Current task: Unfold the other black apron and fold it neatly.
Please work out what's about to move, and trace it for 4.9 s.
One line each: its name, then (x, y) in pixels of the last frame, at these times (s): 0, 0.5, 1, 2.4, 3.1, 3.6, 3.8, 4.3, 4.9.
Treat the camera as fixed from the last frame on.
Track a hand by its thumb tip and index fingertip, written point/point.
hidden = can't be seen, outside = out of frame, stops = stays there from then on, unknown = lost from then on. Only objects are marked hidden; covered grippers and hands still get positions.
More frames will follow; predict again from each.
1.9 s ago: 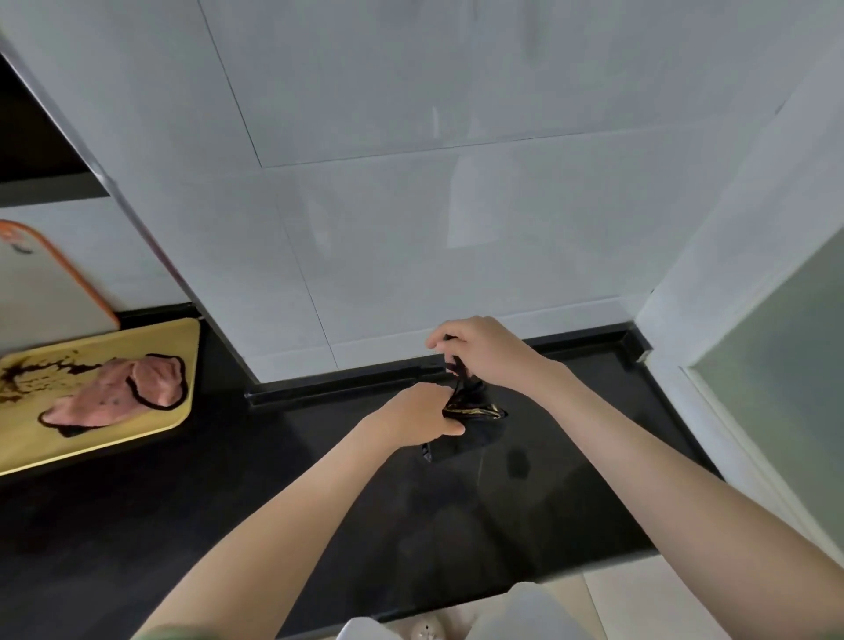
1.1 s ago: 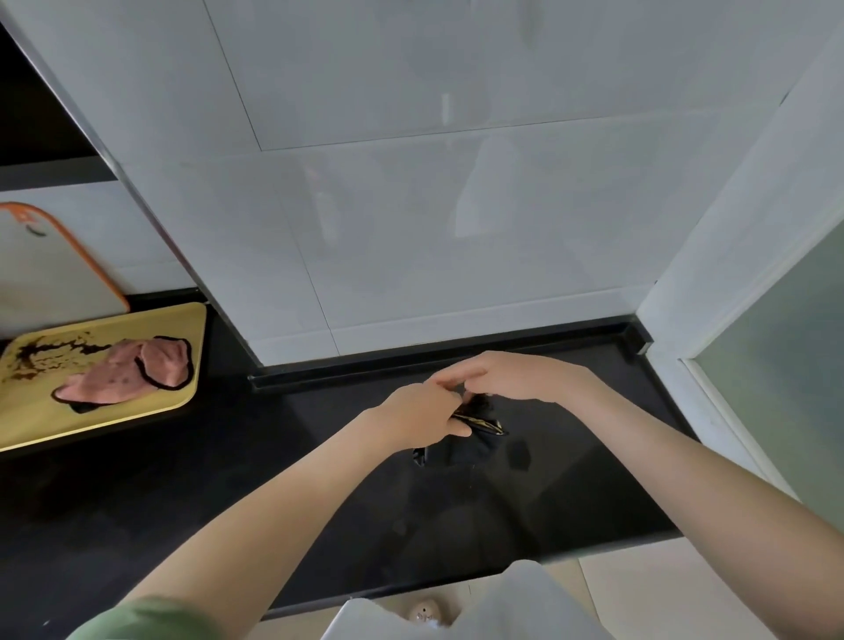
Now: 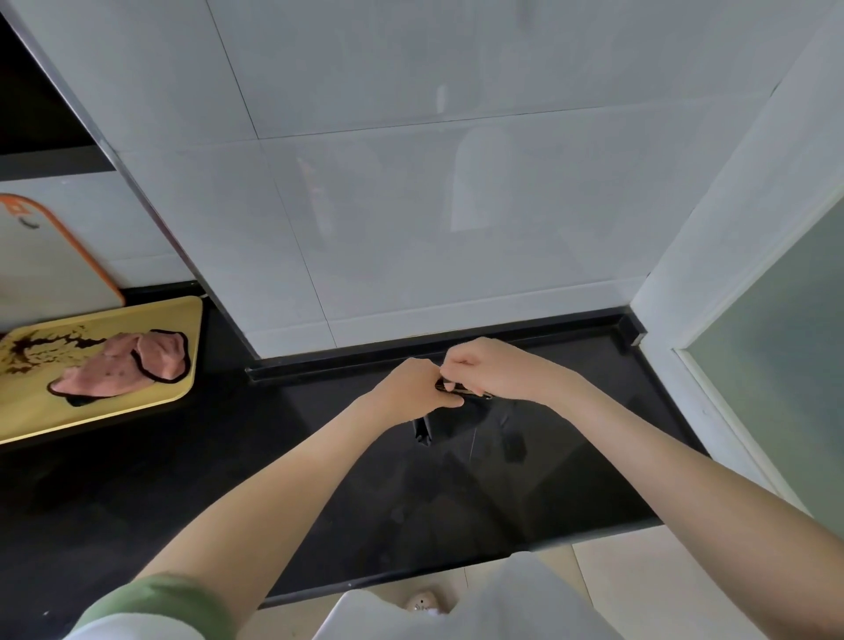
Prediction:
folded black apron: (451, 406) (469, 416) (484, 411) (432, 317) (432, 333) (424, 323) (429, 331) (414, 353) (393, 429)
left hand: (460, 396)/(443, 399) (458, 407)/(464, 379) (471, 401)/(473, 368) (413, 314)/(427, 324) (399, 321)/(398, 351) (390, 311)/(395, 339) (414, 343)/(417, 338) (378, 310)/(387, 333) (422, 437)/(428, 424)
right hand: (440, 367)/(451, 390) (485, 337)/(483, 352) (462, 364)/(438, 341) (455, 334)/(452, 320) (450, 313)/(418, 321) (441, 328)/(459, 357) (456, 332)/(479, 349) (435, 347)/(464, 368) (423, 430)/(427, 452)

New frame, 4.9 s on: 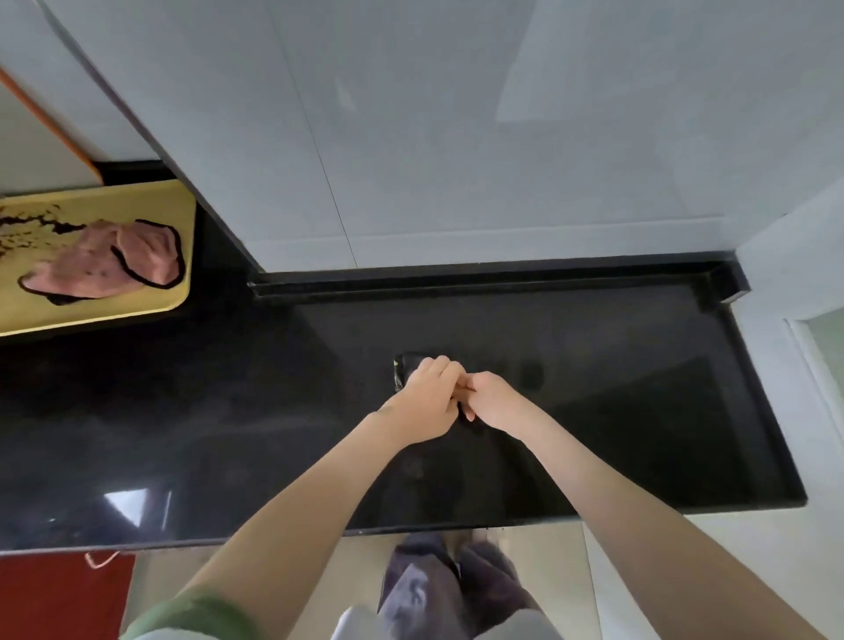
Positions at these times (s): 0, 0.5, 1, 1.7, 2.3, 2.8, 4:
folded black apron: (419, 380) (433, 405) (433, 403) (436, 410) (454, 410) (460, 418) (468, 427)
left hand: (454, 394)/(461, 379) (450, 356)/(457, 373) (463, 369)/(461, 395) (448, 359)/(460, 380) (447, 357)/(452, 384) (442, 366)/(451, 389) (472, 395)/(471, 407)
right hand: (455, 385)/(457, 410) (490, 396)/(500, 420) (467, 364)/(460, 359) (458, 385)/(451, 392) (497, 363)/(492, 367) (477, 385)/(480, 382) (474, 406)/(474, 384)

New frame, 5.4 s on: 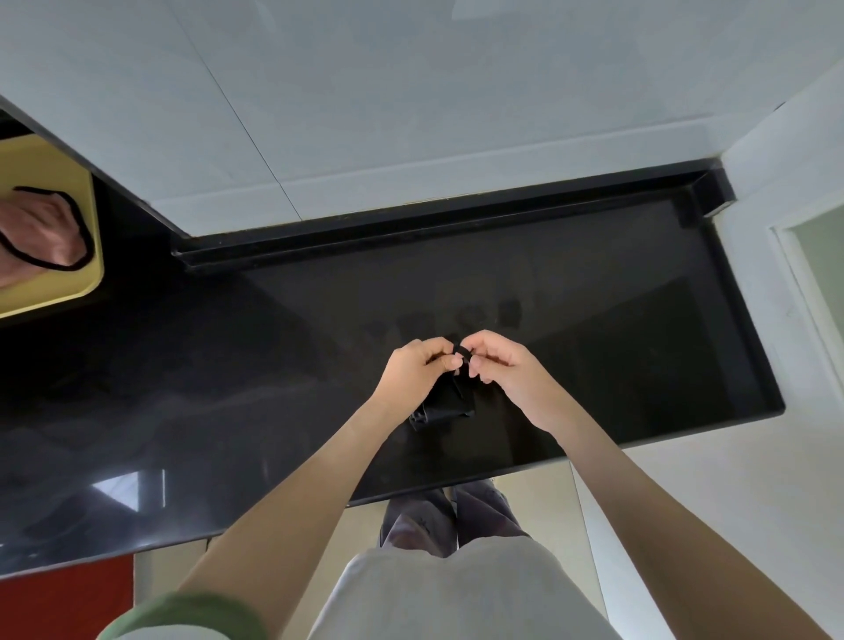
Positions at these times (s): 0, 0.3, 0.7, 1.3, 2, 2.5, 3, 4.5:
folded black apron: (444, 392) (448, 394) (446, 396) (440, 396) (442, 393) (444, 392) (444, 391) (572, 137)
left hand: (456, 357)/(456, 366) (456, 364)/(461, 378) (453, 345)/(463, 359) (459, 359)/(464, 367) (419, 368)/(432, 378) (445, 365)/(444, 364) (441, 357)/(438, 360) (587, 62)/(532, 56)
right hand: (473, 361)/(457, 359) (466, 362)/(461, 349) (458, 361)/(464, 350) (460, 362)/(456, 373) (462, 354)/(458, 361) (458, 362)/(450, 367) (460, 360)/(456, 363) (611, 72)/(576, 114)

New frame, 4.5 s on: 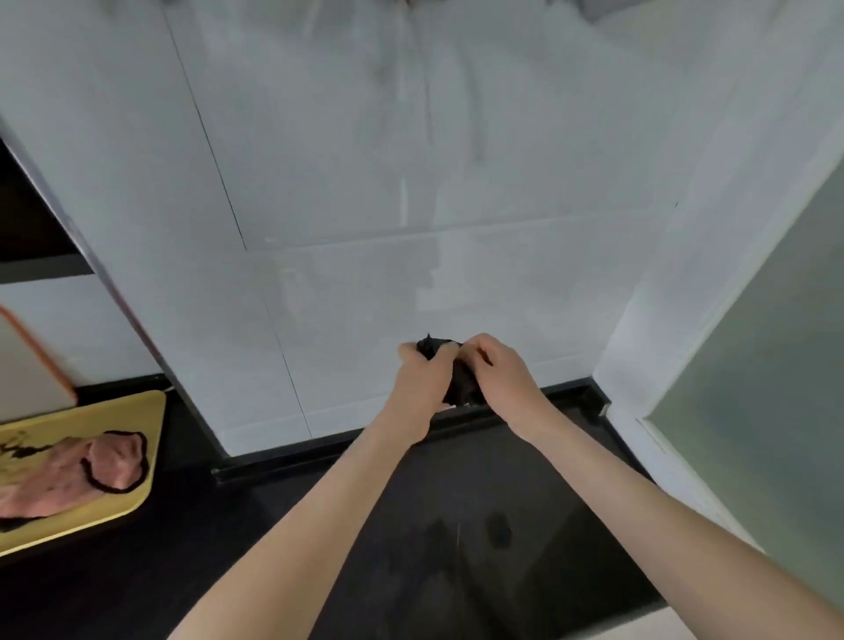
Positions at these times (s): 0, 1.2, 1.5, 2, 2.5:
folded black apron: (456, 372) outside outside outside outside
left hand: (452, 346)/(434, 343) outside unknown
right hand: (465, 348)/(456, 363) outside outside outside outside

